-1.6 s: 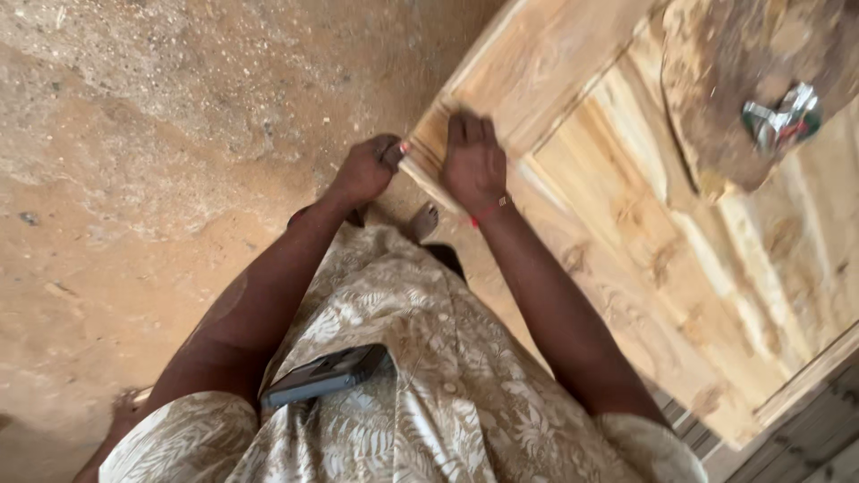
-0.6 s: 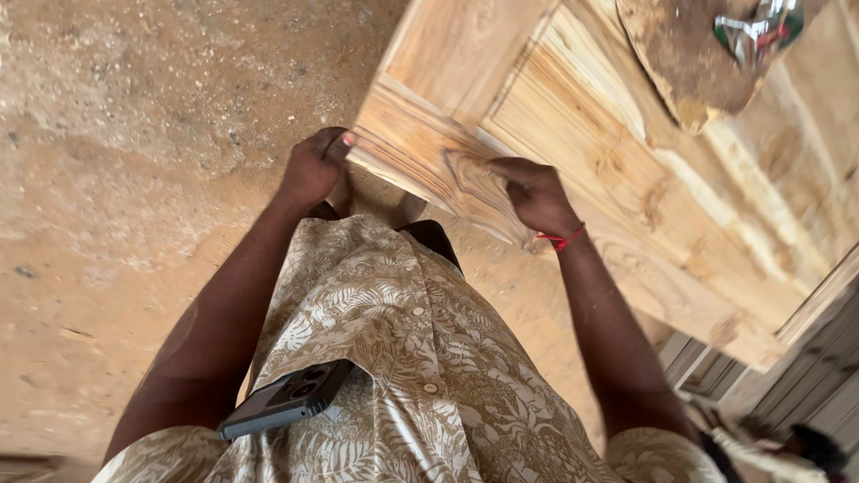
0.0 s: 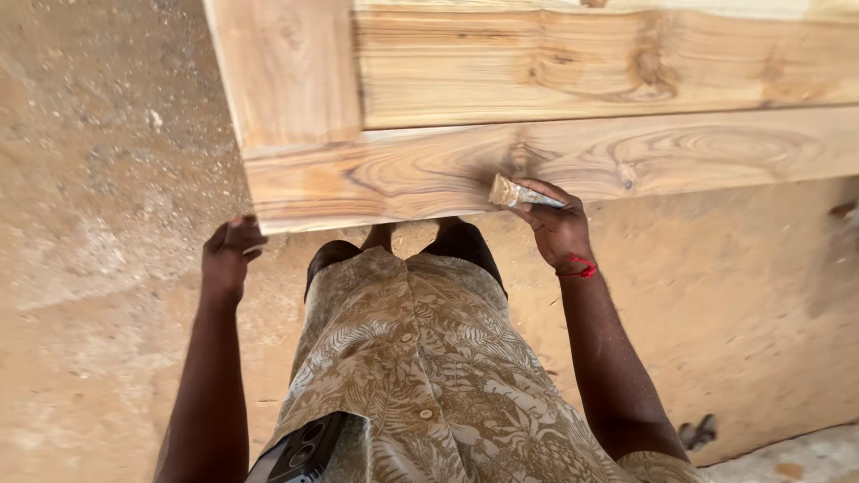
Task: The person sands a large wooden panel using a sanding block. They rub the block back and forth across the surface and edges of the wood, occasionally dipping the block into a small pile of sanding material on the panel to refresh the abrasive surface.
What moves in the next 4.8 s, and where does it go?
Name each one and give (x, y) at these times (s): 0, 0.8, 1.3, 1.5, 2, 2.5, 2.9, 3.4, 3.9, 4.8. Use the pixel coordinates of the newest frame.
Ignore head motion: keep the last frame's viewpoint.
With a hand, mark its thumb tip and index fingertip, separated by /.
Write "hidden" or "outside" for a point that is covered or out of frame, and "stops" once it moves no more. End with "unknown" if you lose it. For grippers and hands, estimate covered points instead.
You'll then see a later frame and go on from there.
small flat metal scraper with tan putty on its edge: (523, 196) (675, 169) (614, 185) (522, 189) (515, 197) (531, 194) (520, 166) (517, 186) (549, 246) (649, 164)
left hand: (242, 222)/(253, 221) (347, 258)/(339, 251) (397, 266)/(385, 264) (385, 272)/(375, 270) (384, 334)/(377, 334) (380, 310)/(373, 309) (375, 314)/(369, 313) (379, 308)/(373, 308) (396, 297)/(390, 293) (536, 279)/(523, 274)
right hand: (530, 206)/(521, 181) (682, 179)/(677, 154) (616, 197)/(607, 181) (534, 214)/(520, 202) (545, 212)/(515, 208) (570, 210)/(532, 208) (548, 192)/(519, 177) (549, 198)/(521, 191) (568, 251)/(548, 229) (658, 192)/(644, 175)

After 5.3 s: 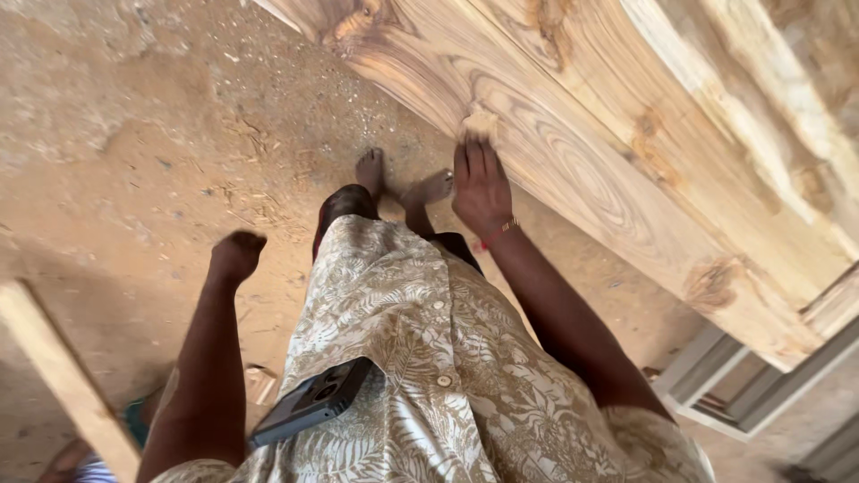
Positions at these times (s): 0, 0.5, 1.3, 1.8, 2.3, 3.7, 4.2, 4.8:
small flat metal scraper with tan putty on its edge: (474, 136) (468, 117) (514, 151) (469, 130) (472, 92) (599, 240) (679, 262) (730, 354)
left hand: (268, 234)/(264, 234) (288, 202)/(280, 200) (292, 212)/(286, 212) (290, 204)/(282, 204) (287, 202)/(279, 202) (311, 167)/(300, 165) (374, 179)/(369, 173) (450, 204)/(441, 192)
right hand: (463, 172)/(462, 139) (481, 137)/(460, 122) (535, 167)/(503, 152) (483, 155)/(465, 135) (483, 107)/(463, 91) (594, 250)/(601, 223) (678, 279)/(686, 253) (728, 368)/(740, 356)

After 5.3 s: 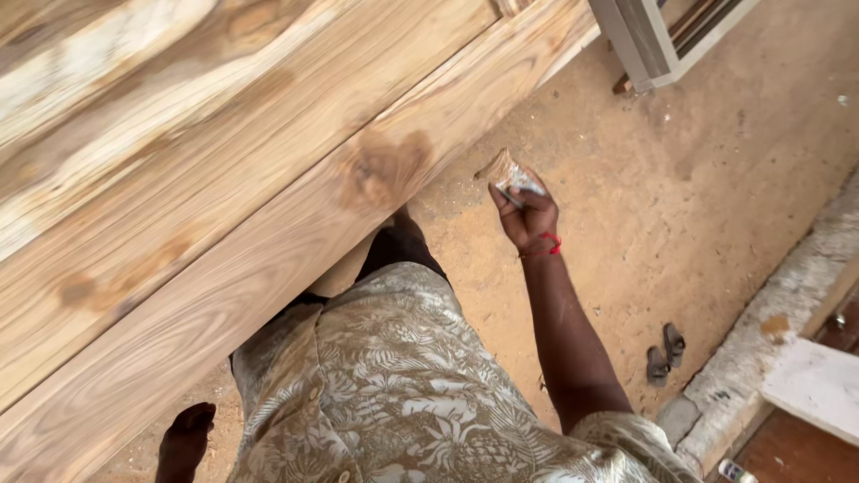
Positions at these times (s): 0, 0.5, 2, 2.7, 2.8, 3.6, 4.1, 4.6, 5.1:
small flat metal scraper with tan putty on its edge: (509, 176) (554, 20) outside outside (508, 14) (520, 4) outside outside outside
left hand: (215, 398)/(213, 395) (330, 296)/(317, 290) (349, 316)/(335, 317) (348, 311)/(333, 316) (344, 309)/(330, 314) (340, 313)/(326, 315) (344, 310)/(329, 311) (349, 314)/(336, 314) (349, 311)/(336, 312)
right hand: (519, 192)/(516, 163) (562, 32)/(553, 4) outside (542, 2)/outside (524, 22)/(508, 8) (541, 6)/outside outside (551, 3)/outside outside

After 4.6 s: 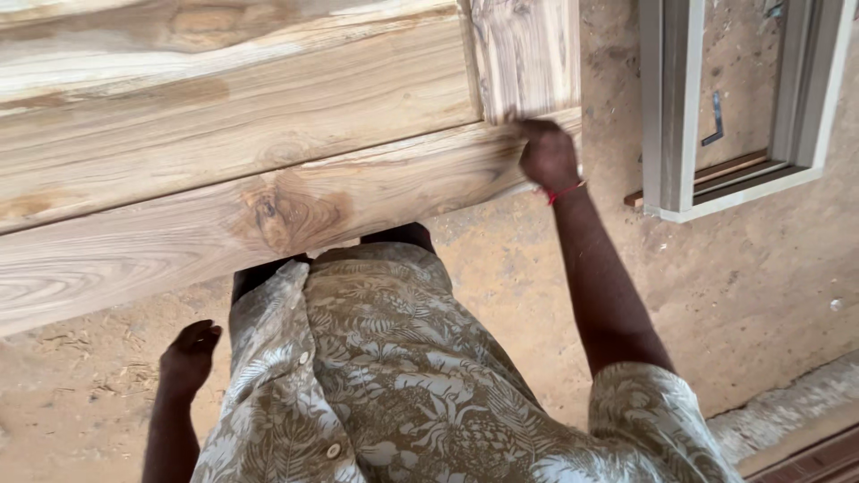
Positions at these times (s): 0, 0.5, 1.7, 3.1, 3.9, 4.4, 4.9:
small flat metal scraper with tan putty on its edge: (515, 123) (515, 115) (464, 102) (516, 175) (502, 164) (505, 159) (489, 182)
left hand: (219, 330)/(210, 323) (219, 328)/(210, 322) (215, 338)/(207, 331) (281, 281)/(276, 263) (294, 274)/(286, 258) (282, 273)/(275, 256) (311, 265)/(305, 252)
right hand: (534, 140)/(512, 118) (539, 133)/(510, 116) (479, 119)/(462, 94) (528, 184)/(522, 163) (515, 177)/(499, 161) (522, 168)/(498, 153) (503, 194)/(488, 172)

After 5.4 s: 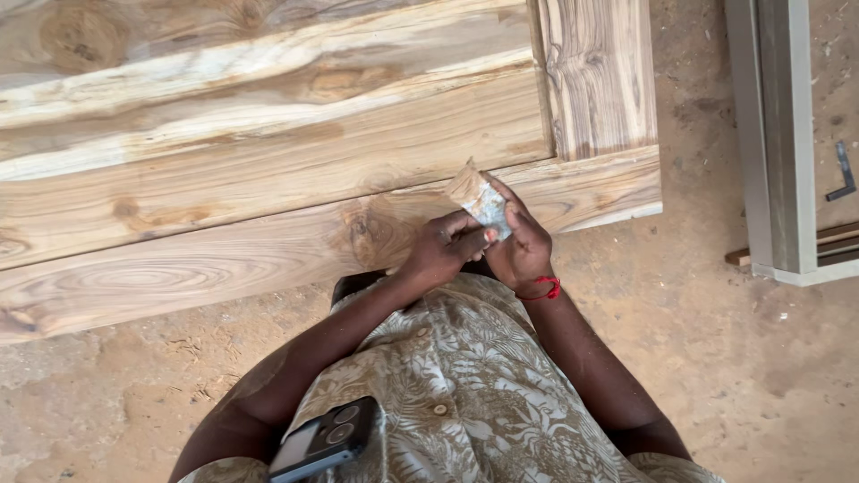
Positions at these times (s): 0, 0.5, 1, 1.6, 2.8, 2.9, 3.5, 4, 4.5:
small flat metal scraper with tan putty on its edge: (479, 199) (449, 185) (445, 181) (413, 186) (416, 183) (416, 184) (426, 200) (401, 216) (386, 209)
left hand: (490, 234)/(489, 235) (461, 223)/(456, 223) (457, 218)/(450, 225) (428, 207)/(417, 224) (429, 207)/(421, 221) (429, 208)/(419, 222) (440, 225)/(428, 242) (417, 239)/(409, 259) (397, 231)/(397, 250)
right hand: (518, 205)/(481, 183) (470, 236)/(464, 203) (471, 230)/(450, 209) (557, 178)/(559, 144) (530, 175)/(555, 146) (528, 168)/(553, 143) (516, 159)/(552, 136) (526, 107)/(547, 60) (494, 125)/(491, 105)

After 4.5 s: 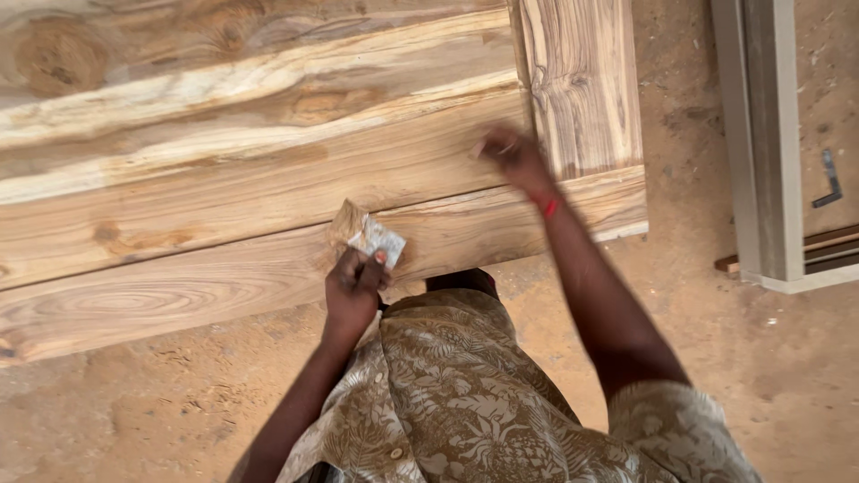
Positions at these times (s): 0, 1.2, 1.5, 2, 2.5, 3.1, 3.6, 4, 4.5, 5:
small flat metal scraper with tan putty on its edge: (366, 235) (493, 83) (488, 70) (507, 72) (428, 105) (438, 90) (422, 105) (432, 83) (406, 93) (395, 114)
left hand: (378, 257)/(378, 276) (335, 147)/(326, 139) stops
right hand: (475, 148)/(473, 127) (506, 106)/(491, 80) (499, 88)/(479, 76) (517, 77)/(503, 61) (430, 123)/(424, 103) (455, 113)/(435, 90) (439, 116)/(416, 102) (461, 82)/(432, 95) (421, 105)/(403, 92) (410, 131)/(390, 114)

